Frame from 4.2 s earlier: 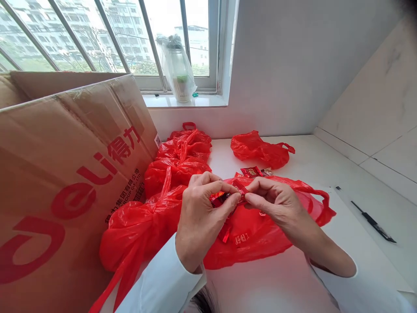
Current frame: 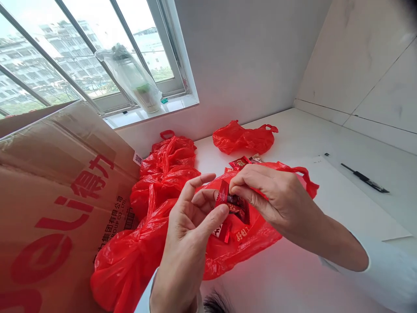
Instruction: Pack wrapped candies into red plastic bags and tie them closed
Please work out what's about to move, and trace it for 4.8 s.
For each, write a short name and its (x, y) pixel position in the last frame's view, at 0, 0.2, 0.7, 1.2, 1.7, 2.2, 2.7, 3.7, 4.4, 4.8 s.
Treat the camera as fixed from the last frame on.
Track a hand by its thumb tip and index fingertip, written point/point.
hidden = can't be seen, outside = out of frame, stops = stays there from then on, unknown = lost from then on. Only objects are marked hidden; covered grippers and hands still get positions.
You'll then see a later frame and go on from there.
red and black wrapped candy: (233, 203) (227, 196) (224, 195) (226, 193) (224, 196) (222, 195) (228, 200) (231, 199) stops
left hand: (230, 202)/(217, 177) (227, 199)/(221, 178) (232, 200)/(224, 179) (229, 199)/(224, 182) (230, 203)/(219, 181) (234, 196)/(225, 182) (234, 202)/(228, 184) (236, 202)/(230, 183) (234, 201)/(227, 179) (237, 204)/(226, 180)
right hand: (236, 188)/(237, 203) (231, 198)/(232, 197) (237, 195)/(232, 200) (238, 192)/(237, 202) (237, 194)/(234, 205) (238, 192)/(237, 206) (239, 192)/(243, 208) (239, 192)/(245, 209) stops

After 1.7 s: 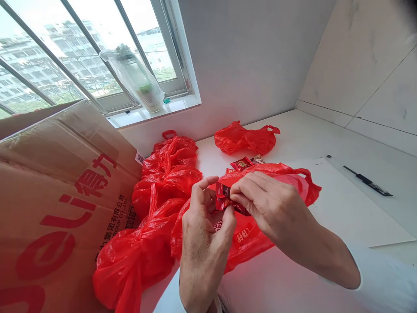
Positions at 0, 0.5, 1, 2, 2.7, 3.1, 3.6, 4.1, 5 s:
red and black wrapped candy: (225, 197) (224, 195) (230, 200) (232, 200) (234, 201) (234, 200) (233, 200) (228, 199) (222, 198)
left hand: (232, 204)/(221, 181) (237, 196)/(227, 182) (236, 202)/(230, 185) (238, 202)/(232, 183) (236, 202)/(229, 179) (239, 204)/(228, 180) (239, 202)/(232, 181) (235, 202)/(234, 188) (230, 198)/(228, 197)
right hand: (239, 194)/(236, 205) (240, 193)/(239, 206) (241, 193)/(245, 209) (241, 192)/(247, 209) (240, 191)/(248, 210) (241, 192)/(248, 210) (241, 191)/(249, 209) (240, 193)/(246, 208) (235, 198)/(235, 207)

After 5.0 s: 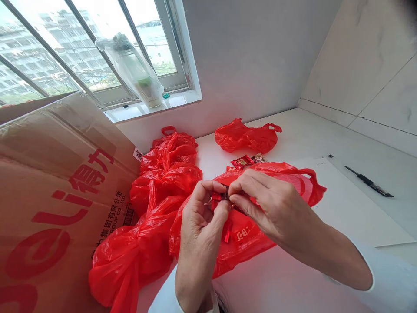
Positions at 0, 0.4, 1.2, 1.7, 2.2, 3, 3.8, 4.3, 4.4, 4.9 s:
red and black wrapped candy: (223, 197) (224, 194) (220, 194) (221, 195) (223, 196) (222, 196) (223, 194) (222, 189) (222, 184) (228, 187)
left hand: (231, 197)/(229, 196) (227, 198)/(223, 194) (231, 196)/(225, 194) (227, 196)/(222, 190) (229, 199)/(223, 189) (226, 200)/(221, 189) (223, 194)/(223, 189) (222, 192)/(221, 185) (221, 190)/(216, 183) (227, 194)/(225, 187)
right hand: (236, 197)/(236, 206) (236, 200)/(241, 200) (240, 197)/(234, 206) (244, 198)/(243, 213) (241, 193)/(235, 194) (240, 196)/(238, 203) (241, 193)/(238, 201) (236, 192)/(231, 186) (229, 191)/(230, 172) (234, 193)/(228, 180)

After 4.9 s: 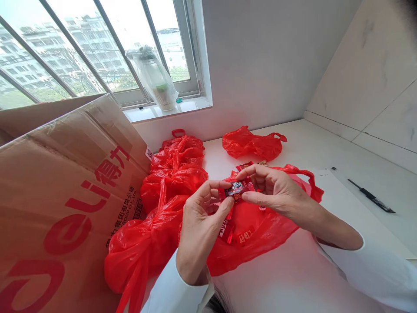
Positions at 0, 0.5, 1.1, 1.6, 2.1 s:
red and black wrapped candy: (236, 188) (237, 191) (245, 208) (252, 218) (252, 218)
left hand: (236, 194)/(234, 188) (234, 197)/(234, 189) (221, 214)/(231, 208) (228, 222)/(233, 208) (219, 222)/(228, 207)
right hand: (242, 194)/(236, 182) (243, 200)/(235, 185) (261, 206)/(250, 213) unknown

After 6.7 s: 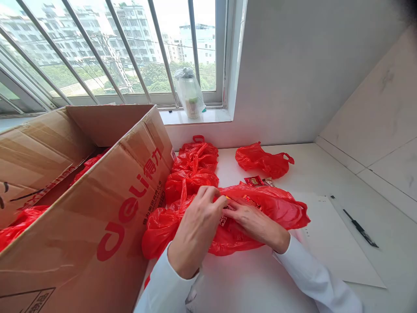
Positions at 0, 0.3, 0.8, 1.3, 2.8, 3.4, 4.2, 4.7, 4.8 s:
red plastic bag with candies: (253, 219) (248, 220) (248, 218) (251, 219) (245, 216) (250, 208) (248, 208) (241, 214) (243, 215)
left hand: (216, 213)/(222, 217) (196, 228)/(203, 225) (199, 198)/(204, 204) (198, 229)/(199, 215) (224, 195)/(232, 195) (210, 186)/(221, 190) (230, 191)/(211, 168) (245, 196)/(254, 195) (245, 200)/(255, 208)
right hand: (235, 218)/(218, 214) (232, 222)/(217, 216) (226, 230)/(217, 221) (205, 232)/(208, 223) (242, 207)/(231, 190) (294, 178)/(291, 170) (279, 182)/(273, 164) (255, 210)/(232, 203) (252, 206)/(230, 197)

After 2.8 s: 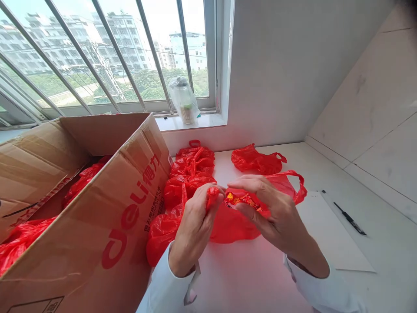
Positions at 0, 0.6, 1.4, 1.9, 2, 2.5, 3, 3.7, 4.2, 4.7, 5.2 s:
left hand: (223, 196)/(231, 195) (210, 187)/(220, 191) (230, 191)/(210, 171) (243, 195)/(251, 193) (243, 199)/(253, 206) (252, 203)/(256, 203) (233, 185)/(230, 212) (227, 201)/(236, 211) (230, 190)/(236, 205) (226, 193)/(233, 199) (224, 198)/(230, 203)
right hand: (241, 204)/(230, 189) (287, 176)/(284, 169) (272, 179)/(266, 163) (253, 207)/(232, 201) (250, 203)/(229, 196) (241, 205)/(225, 191) (245, 189)/(244, 192) (241, 185)/(225, 184) (243, 188)/(235, 189) (245, 189)/(237, 192) (245, 187)/(239, 191)

